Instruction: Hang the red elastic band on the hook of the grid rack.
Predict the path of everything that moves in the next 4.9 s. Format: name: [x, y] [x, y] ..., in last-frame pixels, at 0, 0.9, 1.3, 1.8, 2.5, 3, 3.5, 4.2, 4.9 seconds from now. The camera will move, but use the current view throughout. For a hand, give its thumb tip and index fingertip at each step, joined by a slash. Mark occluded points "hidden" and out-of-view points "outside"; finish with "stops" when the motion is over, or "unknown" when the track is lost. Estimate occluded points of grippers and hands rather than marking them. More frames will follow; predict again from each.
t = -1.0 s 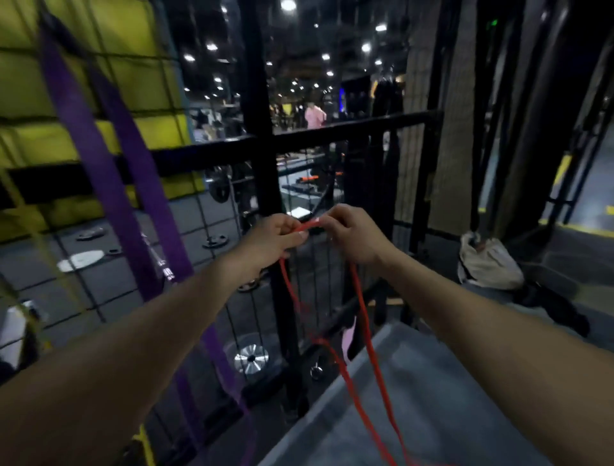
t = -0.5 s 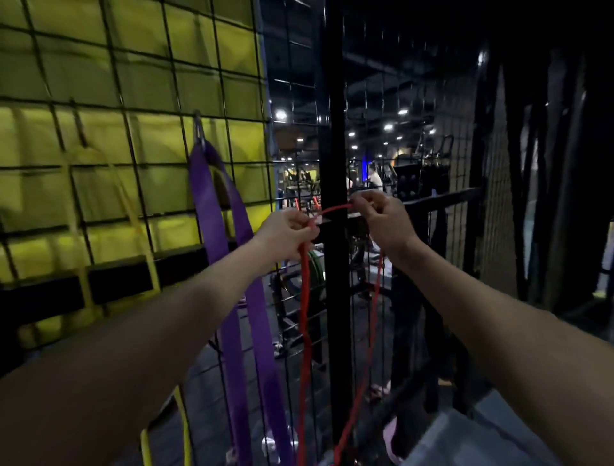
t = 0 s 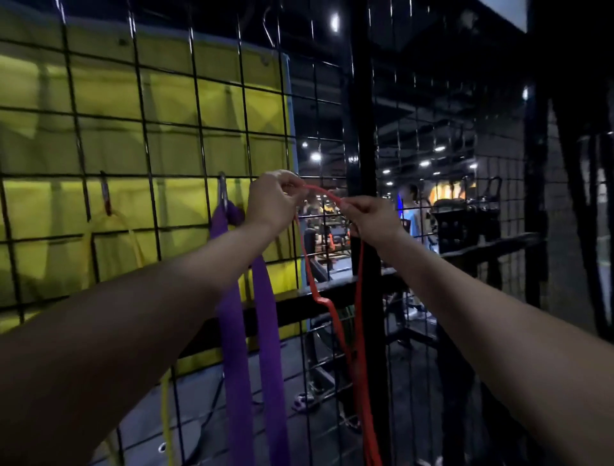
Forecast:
red elastic band: [359, 322] [318, 275] [318, 269] [321, 263] [325, 260] [328, 272] [339, 285] [346, 357] [326, 382]
left hand: [308, 188]/[307, 184] [296, 187]/[295, 183] [295, 184]/[296, 182] [297, 188]/[296, 183] [303, 186]/[304, 185] [300, 187]/[298, 192] [304, 208]/[308, 207] [313, 285]/[307, 268] [294, 298]/[286, 272]
right hand: [340, 204]/[336, 204] [293, 186]/[296, 195] [293, 183]/[296, 187] [297, 184]/[301, 190] [298, 183]/[303, 193] [297, 185]/[305, 198] [304, 184]/[309, 202] [327, 270]/[324, 255] [325, 279]/[323, 260]

